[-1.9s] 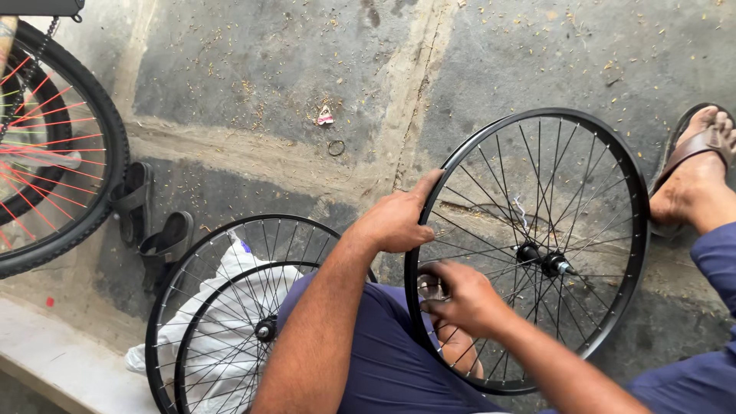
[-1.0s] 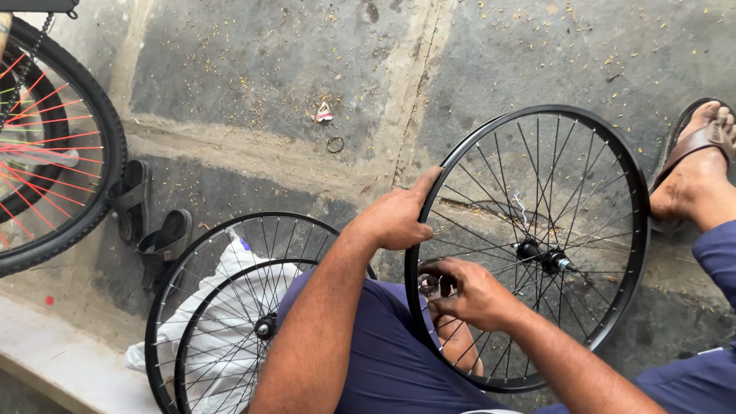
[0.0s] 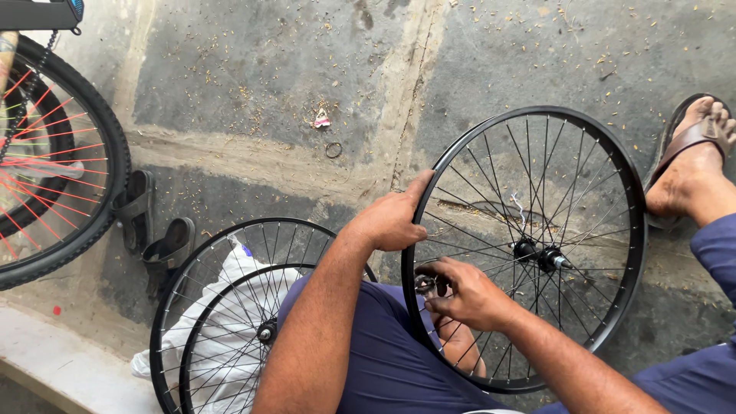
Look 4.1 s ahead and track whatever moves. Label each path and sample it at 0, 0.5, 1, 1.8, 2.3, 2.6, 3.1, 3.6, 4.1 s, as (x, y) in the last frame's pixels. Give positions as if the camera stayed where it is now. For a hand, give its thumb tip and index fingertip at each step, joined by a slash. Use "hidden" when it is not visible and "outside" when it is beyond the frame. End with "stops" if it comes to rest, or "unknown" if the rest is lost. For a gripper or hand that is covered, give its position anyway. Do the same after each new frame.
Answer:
black spoked bicycle wheel: (529, 251) (529, 258) (535, 257) (552, 263) (554, 260) (553, 262) (562, 260) (569, 260) (575, 260)
small round metal spoke wrench: (424, 283) (418, 291) (436, 325) (439, 308) (441, 306) (439, 307) (445, 303) (451, 308) (464, 315)
left hand: (418, 235)/(425, 166) (411, 241)/(416, 173) (425, 229)/(430, 166) (431, 249)/(435, 173) (433, 246)/(438, 168) (431, 246)/(437, 171) (438, 244)/(442, 167) (441, 245)/(447, 167) (448, 246)/(452, 168)
right hand: (429, 305)/(419, 269) (424, 292)/(417, 276) (432, 337)/(437, 325) (446, 313)/(437, 302) (445, 326)/(448, 295) (444, 329)/(442, 318) (451, 325)/(449, 305) (459, 319)/(449, 288) (459, 334)/(454, 301)

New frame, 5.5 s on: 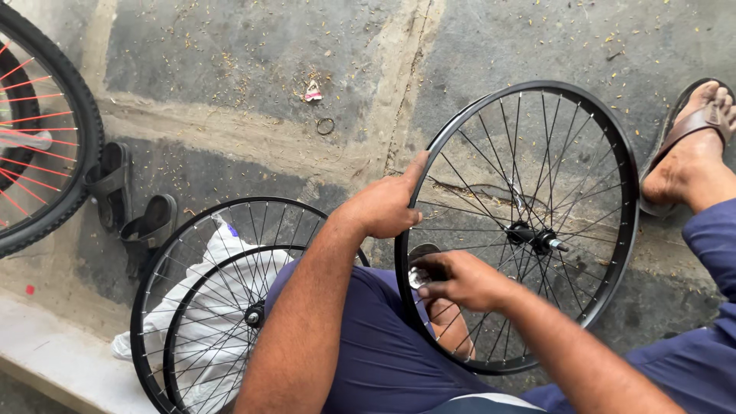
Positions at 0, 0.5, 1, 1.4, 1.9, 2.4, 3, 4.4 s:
black spoked bicycle wheel: (523, 232) (528, 231) (533, 233) (521, 234) (522, 236) (529, 229) (532, 227) (546, 234)
small round metal spoke wrench: (417, 277) (422, 275) (427, 277) (417, 276) (414, 285) (444, 244) (427, 252) (439, 253)
left hand: (416, 220)/(420, 148) (418, 217)/(423, 144) (425, 219)/(428, 146) (418, 211)/(416, 150) (426, 192)/(423, 143) (429, 205)/(428, 148) (435, 204)/(434, 145) (446, 209)/(445, 151)
right hand: (421, 297)/(410, 271) (428, 291)/(424, 265) (434, 291)/(424, 262) (422, 293)/(413, 263) (415, 306)/(417, 290) (445, 259)/(449, 242) (430, 258)/(431, 235) (441, 271)/(453, 252)

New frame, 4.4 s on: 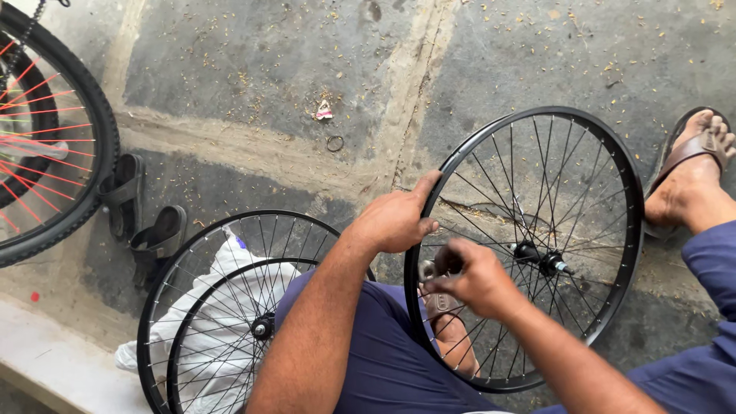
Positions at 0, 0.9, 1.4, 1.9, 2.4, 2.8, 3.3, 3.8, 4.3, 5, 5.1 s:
black spoked bicycle wheel: (529, 252) (523, 252) (524, 255) (519, 239) (515, 240) (514, 240) (511, 241) stops
small round metal spoke wrench: (428, 271) (420, 271) (431, 317) (434, 278) (419, 283) (415, 283) (415, 284) (414, 282) (421, 282) (432, 275) (436, 273)
left hand: (433, 228)/(431, 171) (425, 229)/(423, 170) (438, 216)/(434, 159) (424, 223)/(422, 157) (422, 224)/(420, 158) (422, 224)/(418, 157) (418, 225)/(414, 159) (418, 224)/(416, 159) (423, 223)/(420, 158) (416, 220)/(415, 157) (416, 220)/(415, 157)
right hand: (430, 289)/(442, 271) (419, 290)/(415, 261) (425, 329)/(424, 319) (438, 291)/(436, 279) (424, 295)/(428, 278) (418, 298)/(420, 288) (416, 294)/(414, 271) (410, 300)/(410, 277) (416, 293)/(417, 279) (432, 289)/(437, 276) (438, 291)/(441, 276)

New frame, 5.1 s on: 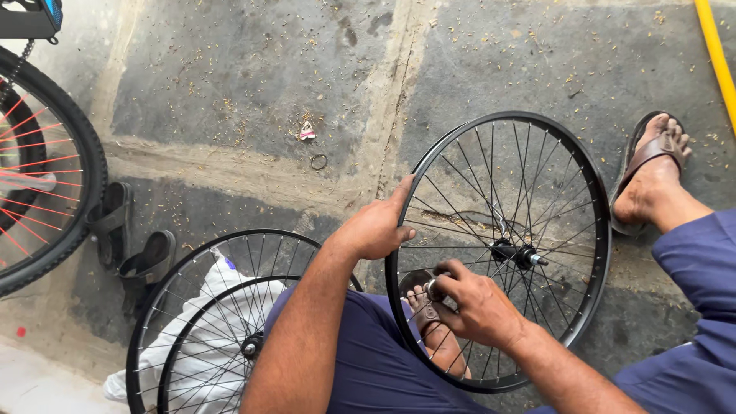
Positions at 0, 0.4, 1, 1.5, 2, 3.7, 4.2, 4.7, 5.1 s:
black spoked bicycle wheel: (506, 252) (506, 247) (511, 243) (511, 244) (507, 244) (571, 139) (585, 162) (603, 184) (520, 208)
small round metal spoke wrench: (435, 289) (410, 288) (420, 286) (419, 291) (413, 294) hidden hidden hidden hidden
left hand: (411, 235)/(406, 172) (414, 232)/(407, 168) (420, 227)/(415, 165) (419, 233)/(411, 169) (416, 232)/(411, 168) (551, 139)/(518, 110) (566, 162)/(514, 146) (612, 166)/(549, 148) (525, 140)/(498, 79)
right hand: (438, 308)/(440, 291) (413, 286)/(406, 281) (423, 301)/(420, 288) (432, 296)/(418, 272) (412, 304)/(401, 292) unknown

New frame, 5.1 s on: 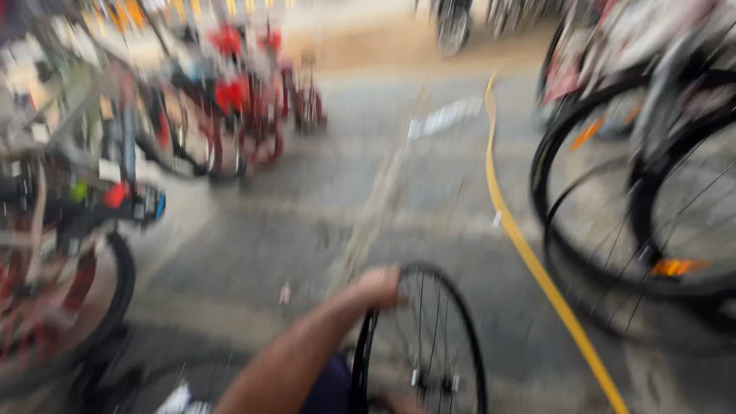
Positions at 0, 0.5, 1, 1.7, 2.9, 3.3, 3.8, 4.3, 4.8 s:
black spoked bicycle wheel: (422, 359) (416, 378) (412, 369) (411, 372) (419, 371) stops
small round metal spoke wrench: hidden (351, 408) (365, 399) (384, 387) outside outside outside outside outside
left hand: (414, 303)/(398, 268) (380, 308)/(376, 284) (366, 314)/(365, 287) (353, 313)/(354, 294) (368, 323)/(358, 308) (367, 320)/(357, 312) (367, 320)/(359, 305) (361, 322)/(354, 313) (361, 334)/(370, 291)
right hand: outside/(367, 391) outside/(348, 402) outside (383, 404)/(382, 385) outside outside/(344, 409) outside/(339, 406) outside/(343, 412) outside

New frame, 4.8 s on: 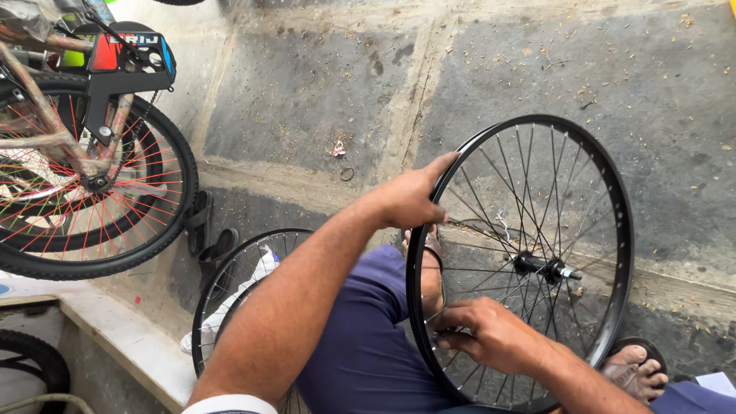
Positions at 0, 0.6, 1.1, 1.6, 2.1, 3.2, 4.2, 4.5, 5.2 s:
small round metal spoke wrench: (439, 335) (428, 307) (432, 310) (432, 309) (435, 316) (433, 317) (435, 314) stops
left hand: (441, 218)/(451, 153) (440, 223)/(445, 169) (441, 223)/(444, 170) (446, 221)/(448, 167) (443, 224)/(445, 172) stops
right hand: (441, 348)/(438, 333) (435, 312)/(432, 304) (441, 325)/(436, 309) (427, 324)/(421, 296) (432, 324)/(433, 301) (429, 330)/(421, 300) (439, 330)/(433, 302) stops

